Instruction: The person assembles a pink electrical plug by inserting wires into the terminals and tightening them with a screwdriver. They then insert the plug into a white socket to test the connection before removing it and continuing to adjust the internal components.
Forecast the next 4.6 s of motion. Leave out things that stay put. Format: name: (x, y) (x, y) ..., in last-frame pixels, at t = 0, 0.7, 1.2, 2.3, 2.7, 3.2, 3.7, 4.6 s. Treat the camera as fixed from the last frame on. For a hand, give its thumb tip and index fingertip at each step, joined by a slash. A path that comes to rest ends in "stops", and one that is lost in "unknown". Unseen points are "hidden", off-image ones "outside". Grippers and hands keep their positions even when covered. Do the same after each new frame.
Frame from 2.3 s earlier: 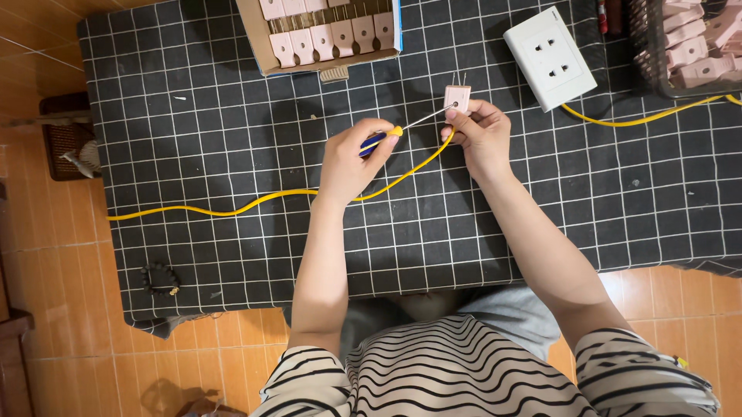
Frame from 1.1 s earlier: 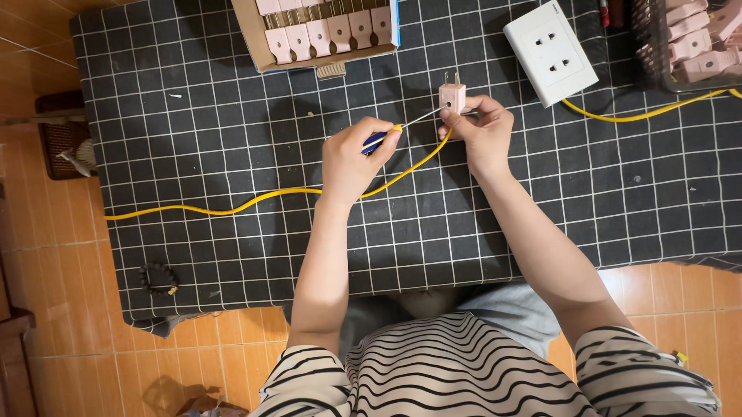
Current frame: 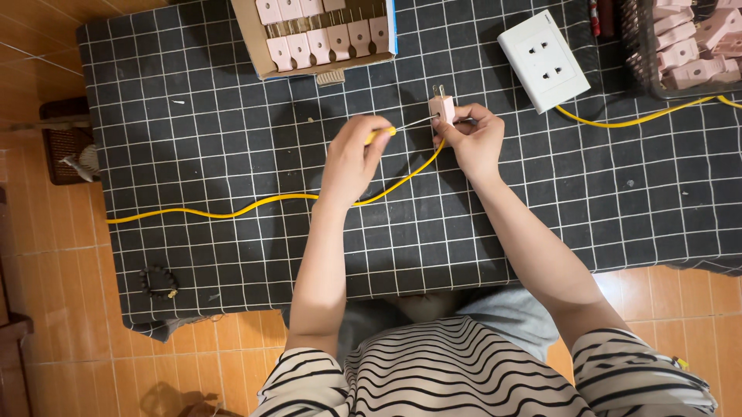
yellow and blue screwdriver: (390, 131) (393, 133) (391, 133) (396, 137) (395, 136) (395, 134) (394, 131) (367, 142)
left hand: (388, 134)/(390, 124) (393, 136)/(394, 124) (376, 125)/(371, 120) (388, 137)/(396, 128) (382, 130)/(393, 112) (380, 124)/(387, 137) (381, 128)/(393, 120) (450, 147)/(435, 111)
right hand: (435, 117)/(447, 118) (434, 119)/(446, 118) (434, 120)/(446, 116) (436, 122)/(445, 116) (436, 122)/(445, 114) (438, 120)/(448, 113) (441, 116)/(450, 107) (453, 111)/(454, 115)

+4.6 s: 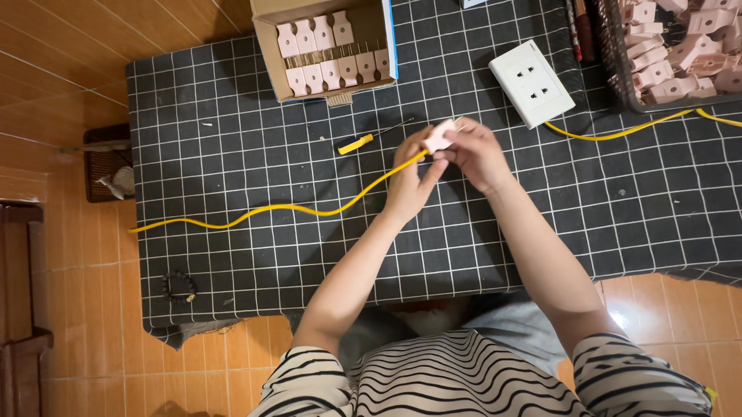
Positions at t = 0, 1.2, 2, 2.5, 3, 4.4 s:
pink plug body: (441, 137) (401, 142) (410, 148) stops
white socket box: (531, 83) (421, 154) stops
left hand: (444, 161)/(430, 129) (403, 151)/(400, 134) (411, 159)/(414, 145) (430, 187)/(408, 125) (425, 183)/(405, 123) (424, 181)/(402, 123)
right hand: (446, 129)/(447, 132) (427, 184)/(425, 125) (426, 182)/(429, 130) (425, 183)/(435, 116) (423, 181)/(425, 133) (424, 181)/(424, 131)

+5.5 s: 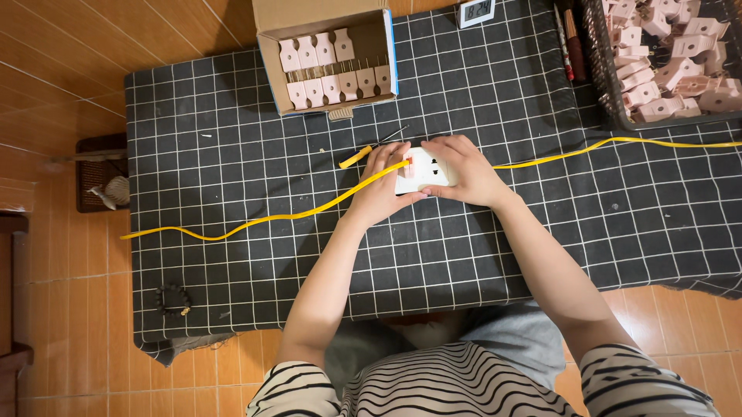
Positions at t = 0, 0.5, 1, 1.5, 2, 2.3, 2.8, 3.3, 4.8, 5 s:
pink plug body: (408, 166) (408, 166) (407, 167) (429, 166) (433, 167) stops
yellow plug cable: (276, 217) (276, 217) (279, 236) (289, 217) stops
left hand: (422, 197)/(408, 143) (425, 194)/(401, 136) (413, 178)/(408, 162) (430, 172)/(429, 155) (432, 182)/(430, 152) (431, 196)/(413, 138) (431, 194)/(409, 138) (431, 194)/(408, 138) (431, 191)/(408, 138) (432, 194)/(415, 145)
right hand: (423, 194)/(423, 145) (423, 192)/(430, 132) (422, 196)/(431, 130) (421, 198)/(433, 126) (425, 202)/(430, 130) (429, 199)/(433, 129) (428, 199)/(429, 145) stops

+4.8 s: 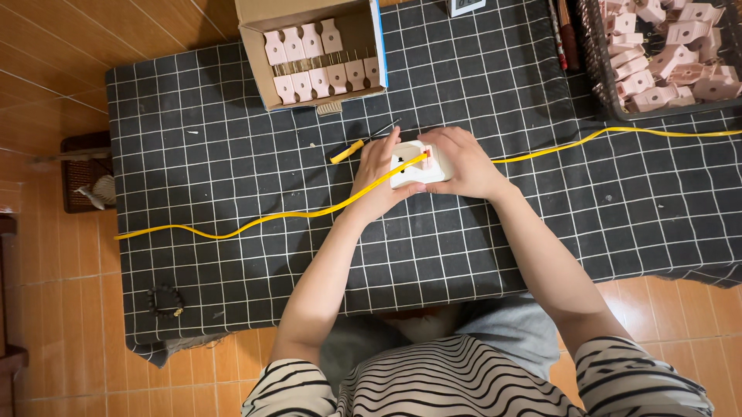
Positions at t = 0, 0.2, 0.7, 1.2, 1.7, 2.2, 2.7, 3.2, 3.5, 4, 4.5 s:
yellow and blue screwdriver: (358, 145) (358, 145) (358, 145) (358, 145) (358, 145) (358, 145) (378, 149) (393, 163) (391, 158) (388, 160) (385, 164)
pink plug body: (427, 158) (427, 158) (419, 177) (416, 161) (423, 150) (450, 132) (448, 132) (443, 134) (441, 138) stops
white socket box: (416, 163) (417, 164) (418, 156) (513, 91) stops
yellow plug cable: (281, 214) (281, 214) (280, 230) (268, 224) (267, 224) (283, 197) (284, 200) stops
left hand: (423, 185)/(399, 131) (425, 188)/(406, 139) (431, 186)/(426, 167) (412, 166)/(409, 149) (406, 164)/(410, 148) (400, 174)/(394, 186) (369, 155)/(374, 142) (394, 169)/(398, 158) (387, 168)/(400, 154) (384, 164)/(390, 154) (373, 154)/(381, 163)
right hand: (419, 193)/(419, 135) (419, 194)/(419, 139) (424, 188)/(424, 136) (496, 108)/(544, 85) (425, 160)/(423, 143) (456, 129)/(441, 127) (438, 139)/(437, 128) (430, 143)/(433, 131) (429, 148)/(434, 138) (432, 151)/(441, 132) (430, 155)/(440, 133)

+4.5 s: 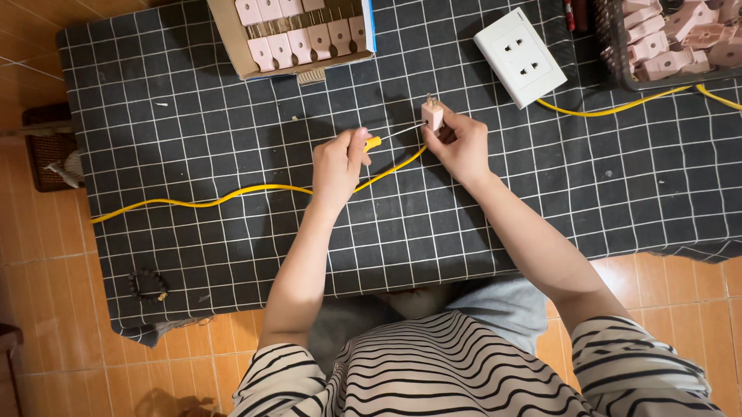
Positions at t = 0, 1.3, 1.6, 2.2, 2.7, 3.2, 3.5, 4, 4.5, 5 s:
yellow and blue screwdriver: (376, 141) (374, 142) (375, 140) (379, 135) (378, 137) (377, 138) (356, 130) (365, 135) (362, 130) (360, 130)
left hand: (363, 131)/(371, 140) (362, 131)/(367, 141) (366, 133)/(368, 134) (373, 139)/(381, 129) (383, 143)/(378, 120) (376, 143)/(377, 130) (356, 134)/(356, 121) (363, 141)/(366, 129) stops
right hand: (425, 129)/(436, 105) (424, 131)/(435, 105) (426, 129)/(436, 103) (429, 127)/(438, 105) (427, 127)/(437, 107) (426, 126)/(437, 108) (430, 117)/(432, 111) stops

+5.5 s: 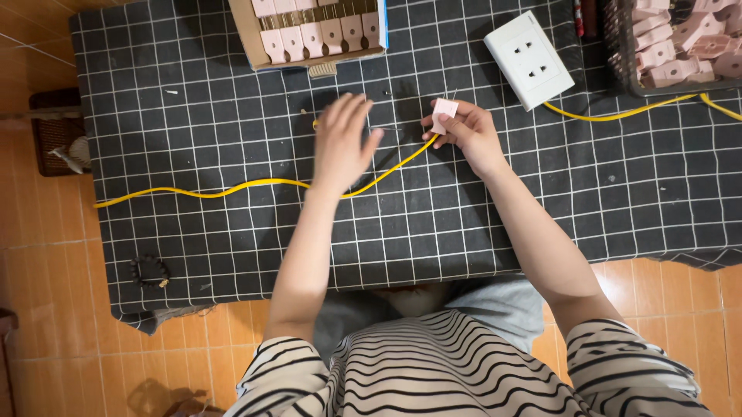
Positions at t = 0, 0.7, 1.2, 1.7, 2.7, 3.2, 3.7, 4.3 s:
pink plug body: (444, 114) (445, 112) (444, 116) (440, 117) (431, 125) (437, 116) (469, 89) (454, 101)
pink plug cover half: hidden hidden hidden hidden (399, 112) (362, 108) stops
left hand: (377, 129)/(372, 106) outside unknown
right hand: (438, 116)/(430, 104) (439, 115)/(432, 106) (439, 117)/(431, 112) (436, 119)/(429, 107) (438, 120)/(422, 118) (446, 110)/(432, 94) (465, 97)/(470, 75) (448, 109)/(444, 109)

